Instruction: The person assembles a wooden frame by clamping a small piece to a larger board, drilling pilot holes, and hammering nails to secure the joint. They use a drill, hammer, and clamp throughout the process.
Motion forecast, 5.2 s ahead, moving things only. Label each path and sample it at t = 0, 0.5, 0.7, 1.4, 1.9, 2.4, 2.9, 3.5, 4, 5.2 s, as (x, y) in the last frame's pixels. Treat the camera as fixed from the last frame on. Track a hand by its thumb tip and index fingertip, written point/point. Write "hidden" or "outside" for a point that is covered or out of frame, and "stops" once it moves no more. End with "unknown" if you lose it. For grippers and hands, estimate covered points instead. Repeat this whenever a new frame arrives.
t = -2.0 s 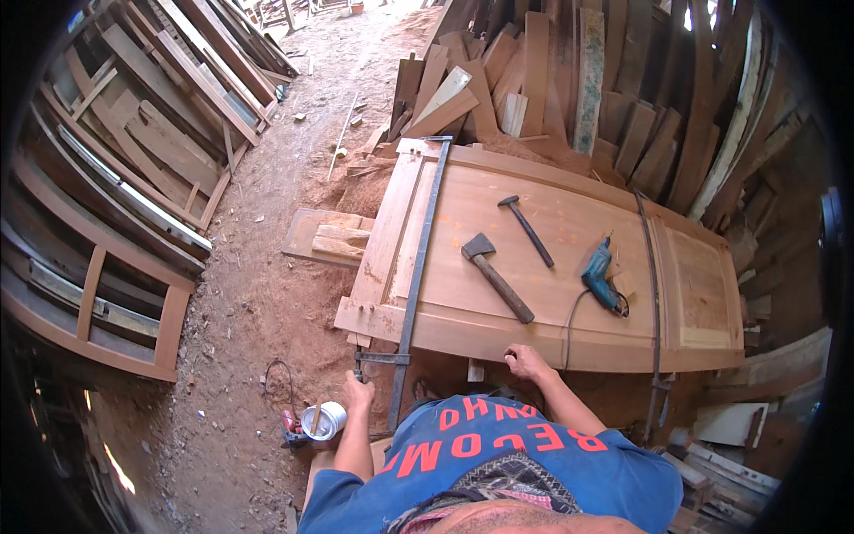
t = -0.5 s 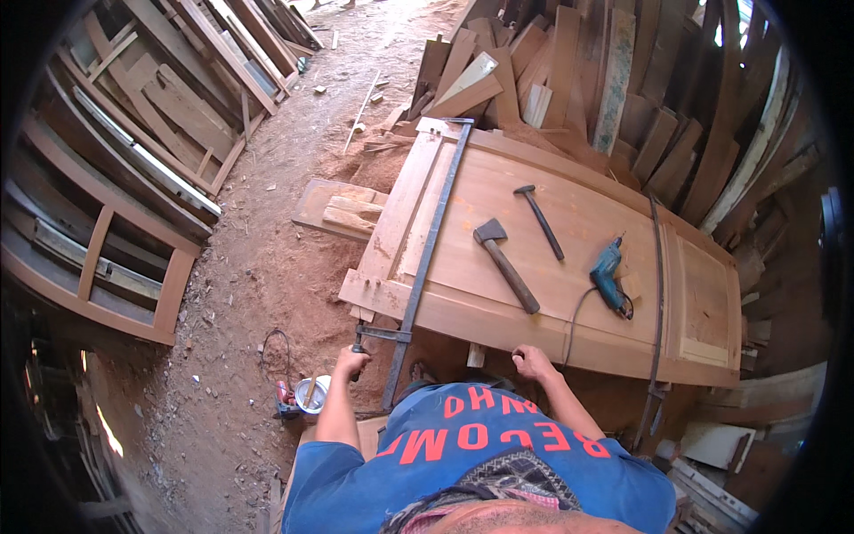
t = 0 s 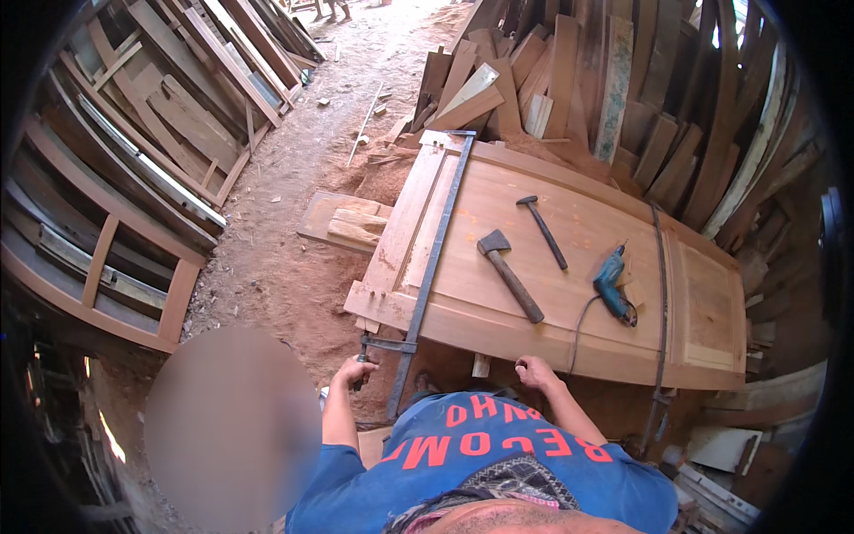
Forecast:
long steel bar clamp: (435, 254) (423, 252) (437, 262) (429, 279) (438, 261) (437, 279) (440, 276) (443, 258) stops
small wooden block: (367, 324) (367, 324) (367, 324) (367, 324) (367, 324) (367, 324) (367, 324) (419, 321) (441, 328) (457, 334)
left hand: (377, 368)/(373, 367) (367, 369)/(367, 366) (370, 362)/(364, 355) (369, 362)/(363, 363) (370, 360)/(363, 355) (373, 360)/(363, 358) (378, 362)/(373, 366) (422, 372)/(408, 374) (429, 342)/(422, 322) (449, 344)/(445, 323)
right hand: (518, 368)/(516, 366) (514, 367)/(513, 366) (526, 365)/(526, 363) (521, 369)/(520, 368) (516, 361)/(517, 360) (523, 366)/(522, 364) (514, 369)/(514, 367) (418, 330)/(420, 306) (443, 340)/(438, 322) (472, 316)/(462, 317)

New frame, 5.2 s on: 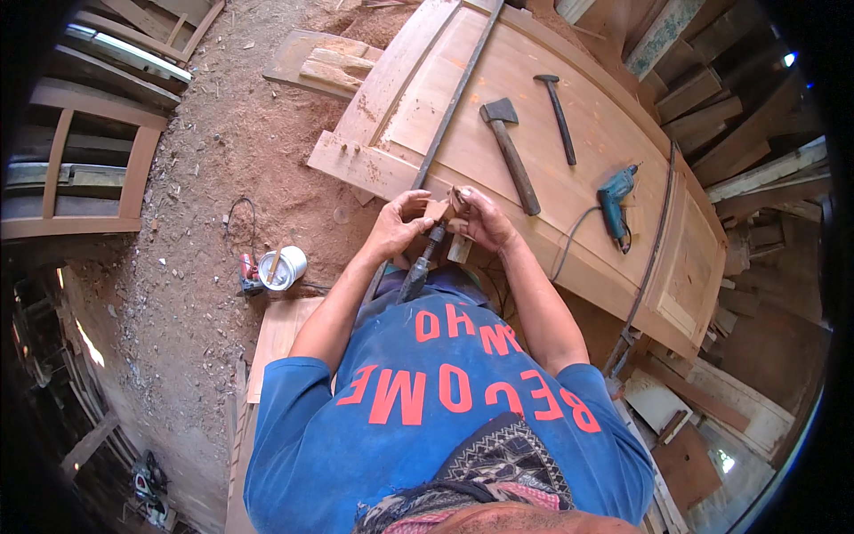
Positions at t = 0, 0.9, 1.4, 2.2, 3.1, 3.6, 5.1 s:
long steel bar clamp: (450, 113) (448, 111) (447, 101) (432, 120) (499, 55) stops
small wooden block: (442, 210) (467, 193) (442, 204) (463, 248) (504, 253) (558, 297) (552, 390)
left hand: (431, 221)/(430, 194) (432, 256)/(426, 259) (402, 248)/(396, 258) (353, 234)/(345, 234) (499, 242)/(498, 242) (578, 304)/(566, 291) (615, 280)/(617, 271)
right hand: (465, 192)/(452, 191) (439, 192)/(457, 186) (430, 222)/(428, 201) (464, 243)/(464, 236) (523, 259)/(529, 239) (579, 320)/(587, 299) (569, 395)/(568, 392)

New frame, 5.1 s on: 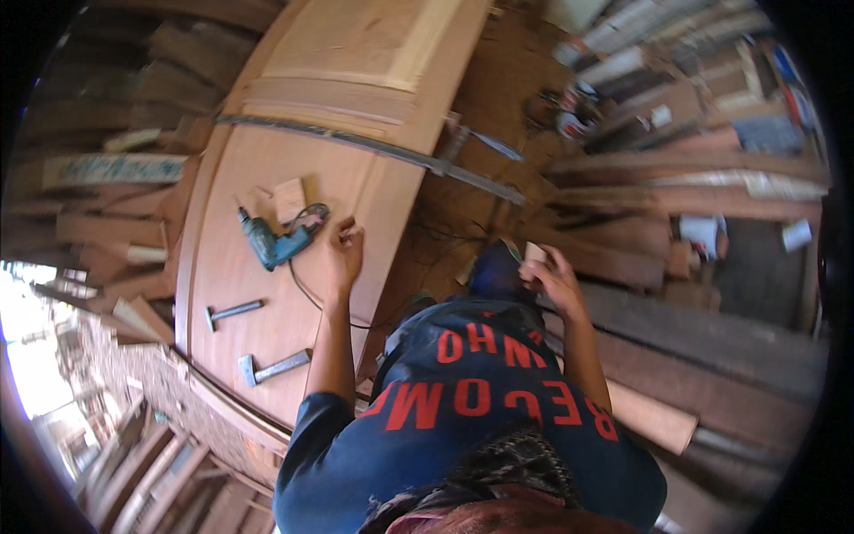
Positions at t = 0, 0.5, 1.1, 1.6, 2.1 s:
small wooden block: (535, 255) (588, 225) (552, 193) (529, 52) hidden
thin wooden peg: (264, 191) (251, 209) (341, 130) (525, 92) (550, 99)
left hand: (357, 229)/(349, 219) (266, 208)/(256, 216) (342, 139)/(338, 139) (515, 122)/(507, 118) (543, 126)/(529, 112)
right hand: (531, 263)/(535, 246) (587, 227)/(595, 221) (550, 189)/(553, 192) (541, 59)/(537, 71) (542, 118)/(537, 128)

